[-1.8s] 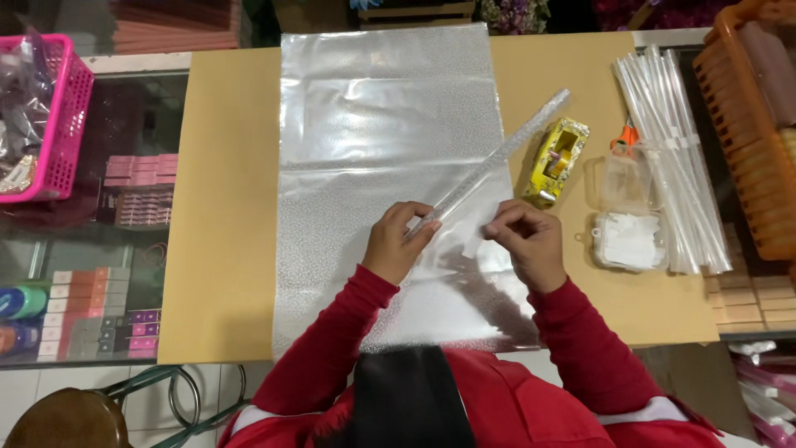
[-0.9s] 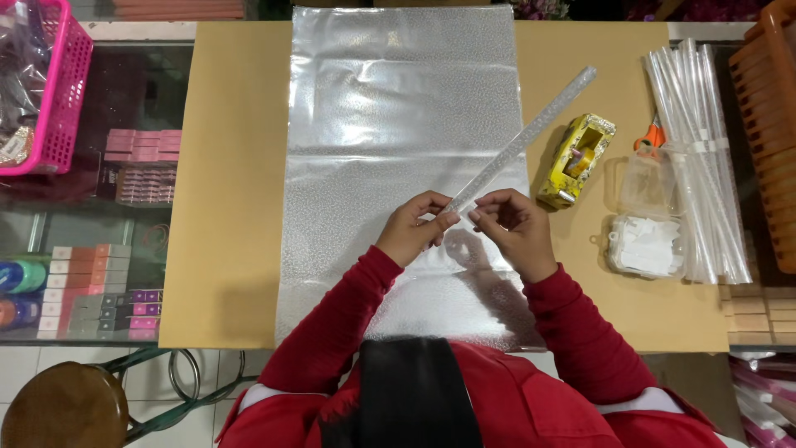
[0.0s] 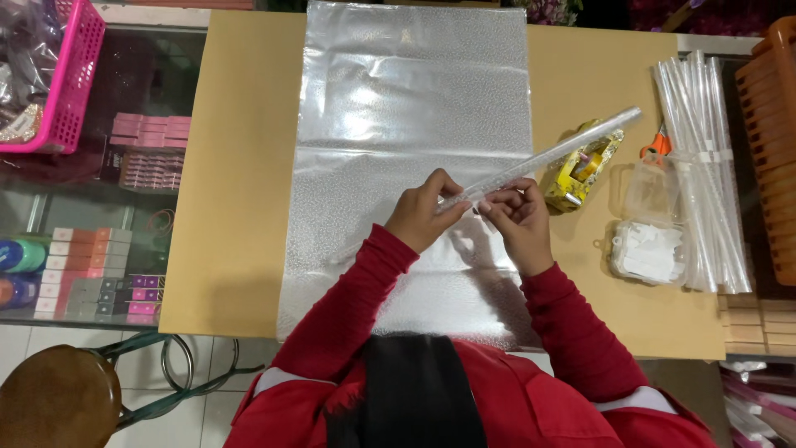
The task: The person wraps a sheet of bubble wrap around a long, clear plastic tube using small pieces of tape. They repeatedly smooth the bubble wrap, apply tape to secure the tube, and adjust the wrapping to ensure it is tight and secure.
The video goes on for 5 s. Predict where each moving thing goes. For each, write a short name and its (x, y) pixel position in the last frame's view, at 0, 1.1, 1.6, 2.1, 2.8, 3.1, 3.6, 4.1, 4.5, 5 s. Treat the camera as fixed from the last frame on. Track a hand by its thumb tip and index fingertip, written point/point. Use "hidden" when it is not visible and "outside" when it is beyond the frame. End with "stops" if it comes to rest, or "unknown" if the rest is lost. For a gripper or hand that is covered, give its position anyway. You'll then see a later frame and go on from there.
rolled clear plastic tube: (479, 192) (487, 188) (489, 184) (499, 190) (514, 208) (487, 179) (484, 180) (483, 189) (473, 198) (468, 203)
small white paper label: (476, 204) (488, 199) (483, 197) (495, 196) (512, 211) (489, 185) (484, 183) (483, 189) (473, 198) (468, 203)
left hand: (467, 206)/(455, 194) (468, 205)/(459, 196) (472, 204)/(460, 198) (487, 209)/(478, 201) (498, 225)/(497, 210) (469, 196)/(477, 184) (470, 200)/(473, 183) (472, 205)/(477, 190) (466, 203)/(465, 206) (465, 211)/(462, 207)
right hand: (484, 205)/(505, 191) (494, 196)/(516, 186) (485, 189)/(519, 181) (496, 195)/(513, 172) (523, 207)/(507, 168) (503, 194)/(501, 198) (491, 185)/(493, 188) (492, 190)/(521, 168) (480, 198)/(510, 164) (475, 206)/(500, 174)

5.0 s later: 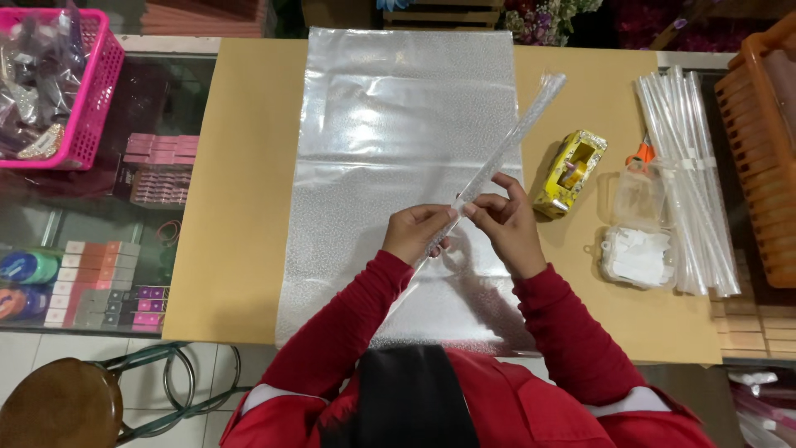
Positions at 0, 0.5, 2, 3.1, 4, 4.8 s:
rolled clear plastic tube: (458, 207) (442, 205) (436, 209) (430, 205) stops
small white paper label: (458, 207) (441, 204) (436, 208) (432, 204) stops
left hand: (455, 213)/(453, 210) (438, 209)/(434, 205) (434, 214)/(429, 211) (428, 213)/(425, 206) (428, 212)/(425, 206) (425, 204)/(424, 192)
right hand: (465, 209)/(488, 179) (574, 202)/(574, 202) (570, 211)/(567, 218) (452, 217)/(463, 182) (441, 208)/(462, 180) (442, 204)/(449, 178)

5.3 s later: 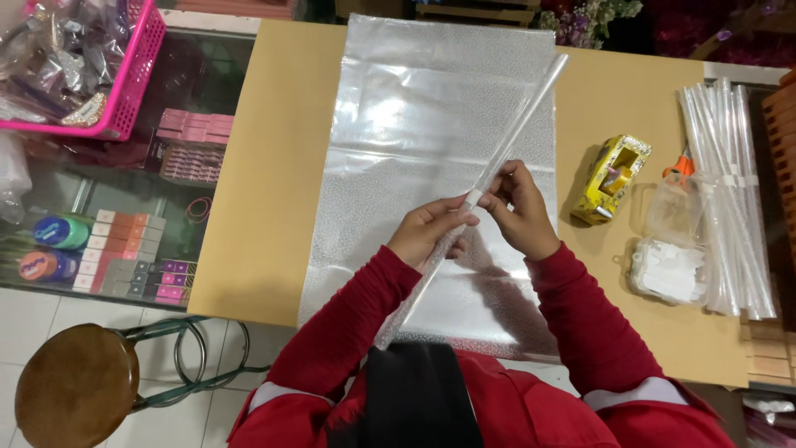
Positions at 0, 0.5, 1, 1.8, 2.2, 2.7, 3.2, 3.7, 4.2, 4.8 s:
rolled clear plastic tube: (474, 199) (516, 171) (570, 122) (745, 180) (735, 179) stops
small white paper label: (474, 198) (523, 158) (570, 120) hidden hidden hidden hidden hidden hidden hidden
clear dotted plastic sheet: (439, 178) (439, 178) (439, 178) (439, 178) (439, 178) (442, 171) (440, 139) (444, 136) (442, 138) (443, 142)
left hand: (468, 214)/(471, 201) (470, 234)/(463, 234) (474, 258)/(469, 245) (439, 289)/(432, 218) (442, 297)/(435, 221) (434, 267)/(424, 241) (330, 203)/(328, 157) (340, 179)/(322, 161) (400, 198)/(401, 182) (407, 255)/(397, 224)
right hand: (478, 197)/(491, 176) (514, 153)/(525, 177) (560, 173)/(560, 162) (750, 215)/(746, 188) (508, 345)/(505, 294) (509, 289)/(510, 279) (523, 188)/(527, 191) (485, 242)/(486, 206) (487, 210)/(490, 187) (485, 260)/(491, 236)

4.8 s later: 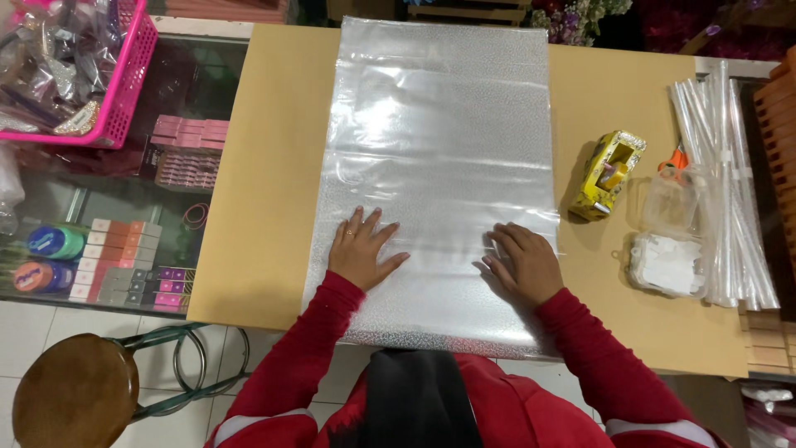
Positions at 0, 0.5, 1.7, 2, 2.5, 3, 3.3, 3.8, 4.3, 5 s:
left hand: (407, 256)/(396, 226) (401, 242)/(396, 218) (385, 240)/(381, 240) (386, 234)/(381, 236) (388, 235)/(391, 236) (384, 236)/(384, 237) (386, 236)/(384, 235) (382, 223)/(381, 227) (383, 227)/(383, 222) (371, 226)/(377, 223)
right hand: (485, 259)/(490, 235) (483, 249)/(488, 226) (496, 248)/(502, 248) (500, 242)/(506, 241) (500, 248)/(496, 244) (504, 244)/(501, 240) (506, 248)/(502, 241) (502, 239)/(503, 235) (503, 236)/(502, 235) (514, 240)/(514, 233)

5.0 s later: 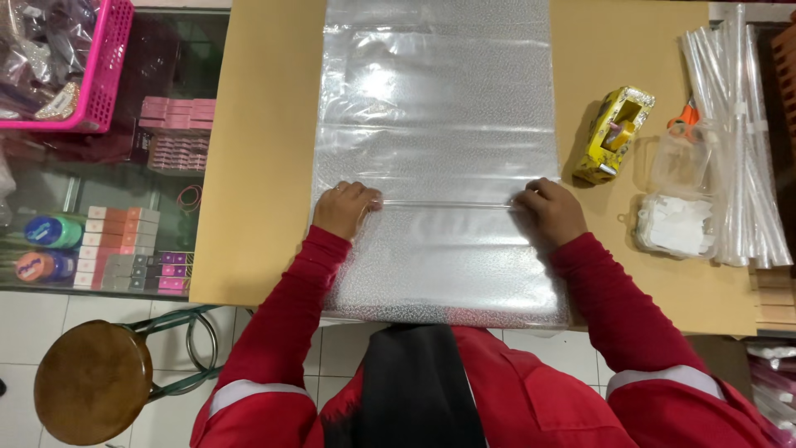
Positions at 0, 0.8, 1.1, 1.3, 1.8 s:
left hand: (368, 202)/(374, 198) (369, 195)/(369, 190) (373, 194)/(361, 197) (362, 197)/(361, 194) (368, 184)/(364, 183)
right hand: (515, 209)/(515, 202) (518, 200)/(519, 193) (513, 201)/(515, 196) (515, 204)/(517, 199) (519, 188)/(522, 180)

